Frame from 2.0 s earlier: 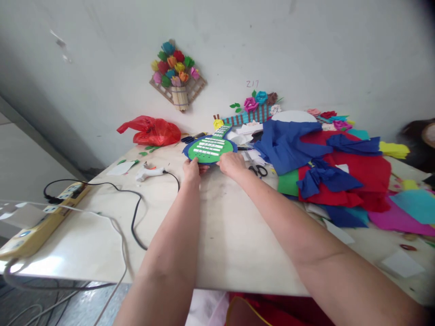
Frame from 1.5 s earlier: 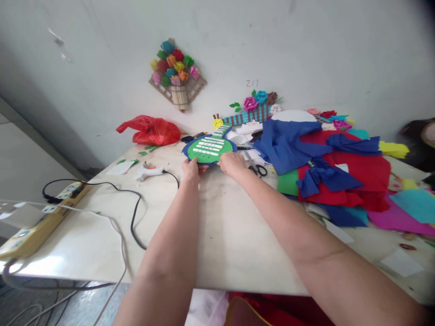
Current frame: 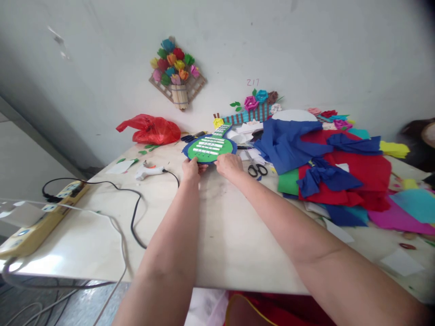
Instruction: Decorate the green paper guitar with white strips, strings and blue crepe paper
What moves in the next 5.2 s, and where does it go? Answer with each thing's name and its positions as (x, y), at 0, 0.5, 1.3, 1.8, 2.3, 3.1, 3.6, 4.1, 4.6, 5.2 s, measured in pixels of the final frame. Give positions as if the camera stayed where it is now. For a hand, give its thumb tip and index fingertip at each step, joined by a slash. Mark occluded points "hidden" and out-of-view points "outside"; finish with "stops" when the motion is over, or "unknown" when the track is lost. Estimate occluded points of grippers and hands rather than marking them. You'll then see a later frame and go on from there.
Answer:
left hand: (197, 158)/(197, 156) (196, 158)/(197, 156) (200, 156)/(199, 158) (201, 159)/(201, 160) (201, 159)/(201, 160) (200, 159)/(200, 160) (199, 160)/(199, 159) (200, 158)/(200, 160) (205, 159)/(205, 162) (209, 162)/(211, 163)
right hand: (216, 162)/(218, 163) (216, 162)/(218, 164) (215, 162)/(217, 164) (216, 163)/(218, 164) (217, 162)/(219, 164) (223, 163)/(226, 165) (227, 153)/(229, 156) unknown

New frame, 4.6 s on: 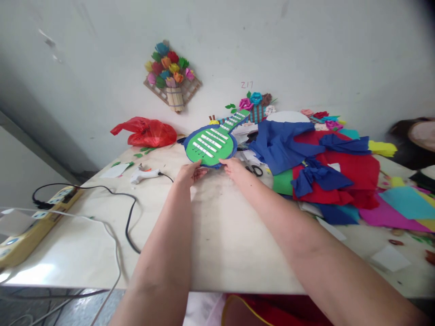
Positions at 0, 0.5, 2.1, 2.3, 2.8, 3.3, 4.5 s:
right hand: (218, 160)/(226, 160) (218, 161)/(225, 162) (218, 161)/(222, 163) (217, 161)/(224, 163) (218, 161)/(221, 163) (218, 162)/(218, 165) (216, 160)/(219, 161)

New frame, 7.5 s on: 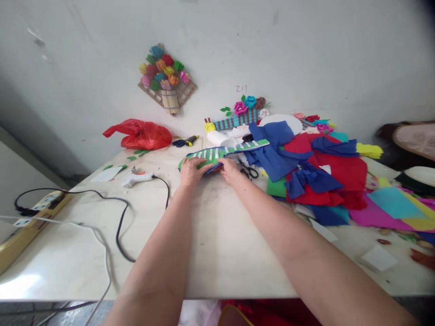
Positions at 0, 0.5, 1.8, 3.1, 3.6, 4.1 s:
left hand: (210, 167)/(207, 163) (208, 164)/(208, 165) (207, 164)/(206, 164) (201, 163)/(200, 164) stops
right hand: (218, 160)/(218, 162) (218, 159)/(217, 165) (215, 163)/(214, 165) (222, 149)/(220, 157) (219, 174)/(223, 176) (215, 172)/(215, 173)

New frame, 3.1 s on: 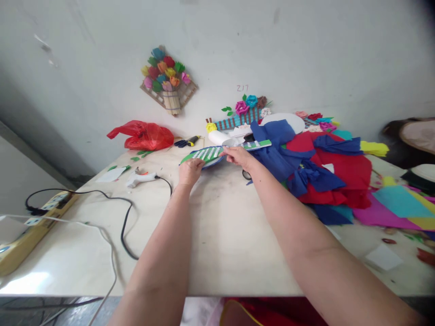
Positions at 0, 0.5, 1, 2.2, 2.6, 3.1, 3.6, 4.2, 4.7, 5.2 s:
left hand: (203, 163)/(202, 164) (203, 163)/(202, 163) (203, 162)/(203, 163) (204, 164)/(204, 164) (204, 164)/(204, 164) (205, 169)/(207, 168) (203, 173)/(203, 163) (203, 171)/(206, 164) stops
right hand: (223, 148)/(221, 157) (220, 174)/(225, 175) (216, 172)/(216, 173) (211, 166)/(214, 167) (213, 165)/(216, 164) (216, 168)/(217, 167) (214, 168)/(216, 168) (213, 168)/(215, 168) (212, 167)/(214, 167) (213, 165)/(215, 164)

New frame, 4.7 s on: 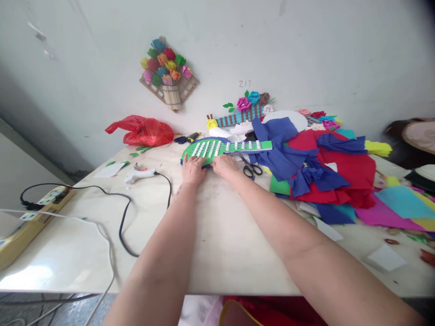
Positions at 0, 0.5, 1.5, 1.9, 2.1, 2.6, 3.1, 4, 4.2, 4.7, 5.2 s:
left hand: (207, 168)/(208, 161) (206, 166)/(210, 162) (205, 162)/(208, 162) (203, 162)/(205, 160) stops
right hand: (212, 164)/(215, 164) (213, 162)/(215, 161) (224, 158)/(228, 160) (218, 158)/(220, 157) (214, 162)/(216, 157) (214, 156)/(215, 157) (215, 150)/(220, 157) (216, 161)/(221, 165) (214, 161)/(219, 165) (216, 160)/(217, 163) (216, 157)/(218, 158)

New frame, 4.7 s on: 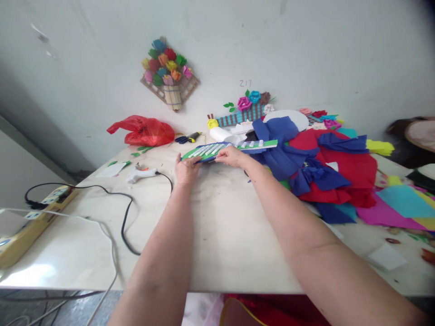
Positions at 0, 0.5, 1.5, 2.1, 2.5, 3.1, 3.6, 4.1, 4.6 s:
right hand: (216, 160)/(218, 162) (217, 157)/(218, 158) (217, 159)/(220, 162) (218, 156)/(221, 158) (223, 156)/(227, 158) (222, 155)/(224, 157) stops

